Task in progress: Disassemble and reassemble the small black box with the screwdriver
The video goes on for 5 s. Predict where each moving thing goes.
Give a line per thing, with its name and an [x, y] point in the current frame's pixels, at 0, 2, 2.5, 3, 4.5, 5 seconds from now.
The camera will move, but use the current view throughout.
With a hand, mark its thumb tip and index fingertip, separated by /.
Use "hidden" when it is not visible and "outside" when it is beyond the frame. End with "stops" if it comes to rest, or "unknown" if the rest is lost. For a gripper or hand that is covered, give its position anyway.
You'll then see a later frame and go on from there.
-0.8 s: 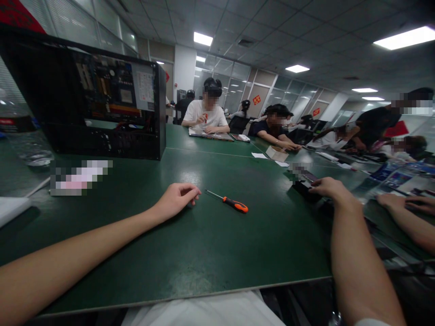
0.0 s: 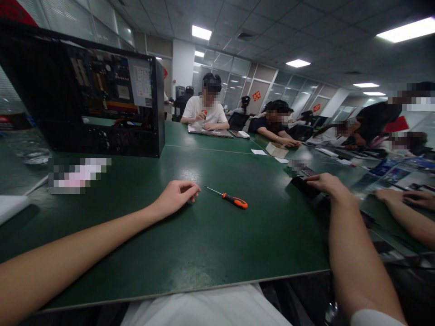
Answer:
orange and black screwdriver: [233, 200] [233, 200] [233, 200] [233, 200] [245, 171] [255, 197]
small black box with circuit board: hidden hidden [340, 212] hidden [211, 209] [212, 211]
flat black box lid: hidden hidden [341, 206] hidden [212, 202] [212, 205]
left hand: [201, 188]/[200, 194] [202, 190]/[201, 196] [201, 188]/[200, 194] [203, 189]/[202, 191] [212, 212]/[213, 199] [213, 214]/[212, 202]
right hand: [306, 184]/[307, 182] [308, 180]/[311, 178] [333, 194]/[347, 201] unknown

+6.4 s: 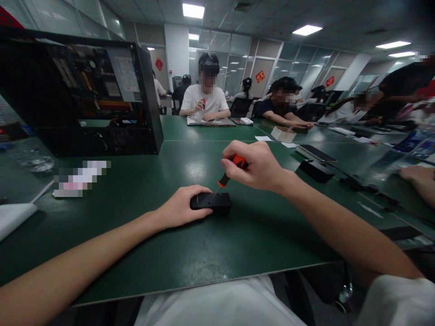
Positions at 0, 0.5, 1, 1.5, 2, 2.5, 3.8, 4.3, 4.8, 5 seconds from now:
orange and black screwdriver: [229, 173] [226, 173] [225, 178] [234, 167] [232, 167] [234, 172] [259, 187] [260, 185] [260, 185] [250, 185]
right hand: [222, 163]/[227, 166] [221, 167]/[221, 165] [224, 177]/[218, 172] [231, 162]/[220, 153] [232, 171]/[220, 163] [230, 174]/[223, 173] [254, 196]/[249, 195] [254, 194]/[247, 193] [253, 195]/[248, 195] [242, 193]/[246, 195]

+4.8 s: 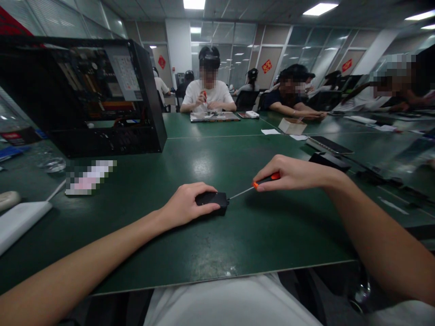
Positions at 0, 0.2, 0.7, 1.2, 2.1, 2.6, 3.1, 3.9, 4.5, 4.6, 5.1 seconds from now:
orange and black screwdriver: [264, 180] [254, 181] [239, 185] [237, 185] [236, 188] [236, 187] [237, 185] [229, 186] [232, 181] [231, 183] [230, 195]
flat black box lid: [213, 198] [212, 198] [212, 198] [211, 199] [210, 194] [211, 193] [212, 193] [212, 194] [199, 179] [199, 183] [199, 186]
left hand: [218, 207]/[217, 196] [218, 208]/[218, 197] [217, 208]/[218, 196] [215, 206]/[218, 194] [210, 204]/[211, 190] [210, 204]/[212, 190] [211, 204]/[212, 190] [211, 205]/[213, 191] [196, 175]/[194, 190] [197, 179]/[195, 188] [196, 180]/[196, 183]
right hand: [256, 191]/[252, 191] [245, 189]/[250, 191] [233, 196]/[233, 187] [230, 195]/[232, 187] [230, 195]/[230, 194] [231, 194]/[230, 193] [234, 192]/[231, 189] [231, 191]/[223, 186] [232, 184]/[229, 180] [230, 182]/[226, 178] [218, 209]/[209, 186]

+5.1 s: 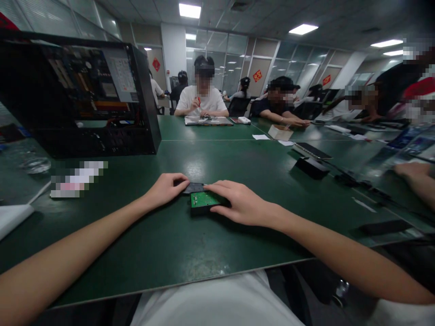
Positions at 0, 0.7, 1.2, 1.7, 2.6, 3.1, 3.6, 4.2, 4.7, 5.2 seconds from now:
orange and black screwdriver: [225, 196] [225, 222] [225, 222] [225, 222] [224, 221] stops
small black box with circuit board: [207, 202] [335, 185] [332, 190] stops
flat black box lid: [194, 188] [210, 203] [212, 208] [214, 206] [331, 183] [332, 184] [329, 183] [325, 183] [325, 184] [327, 185]
left hand: [191, 182]/[190, 185] [206, 195]/[206, 199] [213, 208]/[201, 207] [217, 213]/[205, 201] [213, 216]/[218, 213] stops
right hand: [212, 210]/[203, 188] [329, 186]/[336, 180] [212, 198]/[219, 208] [216, 203]/[216, 208] [332, 181]/[334, 180] [333, 182]/[333, 182] [332, 181]/[330, 181] [327, 179]/[323, 175] [327, 178]/[320, 175] [315, 165]/[322, 166]

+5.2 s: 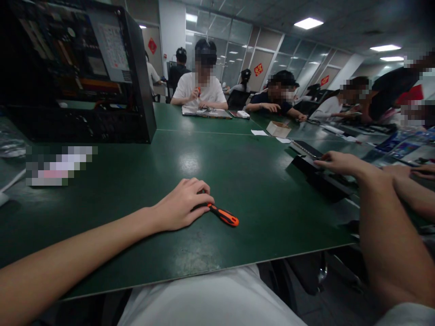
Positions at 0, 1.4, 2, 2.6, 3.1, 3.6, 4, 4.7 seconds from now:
orange and black screwdriver: [222, 215] [217, 176] [251, 158] [251, 162] [221, 157] [236, 158] [231, 155] [232, 156]
small black box: [307, 167] [207, 198] stops
left hand: [209, 208]/[214, 206] [205, 195]/[210, 178] [209, 206]/[212, 191] stops
right hand: [311, 163]/[318, 164] [223, 171]/[219, 170] [265, 137]/[252, 148] [263, 147]/[251, 153] [220, 154]/[211, 156] [230, 165]/[222, 176] [228, 158]/[216, 166] [229, 154]/[214, 167]

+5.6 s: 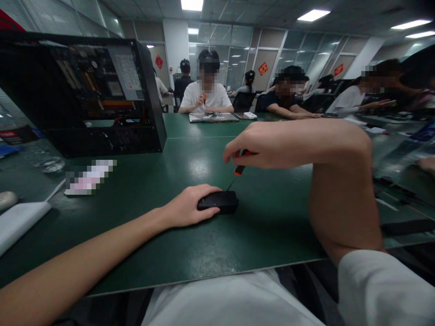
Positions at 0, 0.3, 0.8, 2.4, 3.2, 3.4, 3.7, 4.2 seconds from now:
orange and black screwdriver: [241, 165] [239, 165] [239, 161] [226, 169] [223, 171] [224, 174] [226, 176] [231, 176]
left hand: [219, 210]/[223, 194] [219, 211]/[223, 194] [216, 210]/[219, 191] [215, 210]/[219, 192] [221, 198]/[222, 202] [222, 199]/[222, 203] [221, 198]/[225, 200] [223, 206]/[225, 193]
right hand: [239, 161]/[233, 170] [231, 168]/[228, 170] [235, 162]/[233, 167] [225, 169]/[213, 177] [207, 174]/[214, 170] [220, 169]/[225, 174] [224, 188]/[213, 184] [233, 184]/[230, 187]

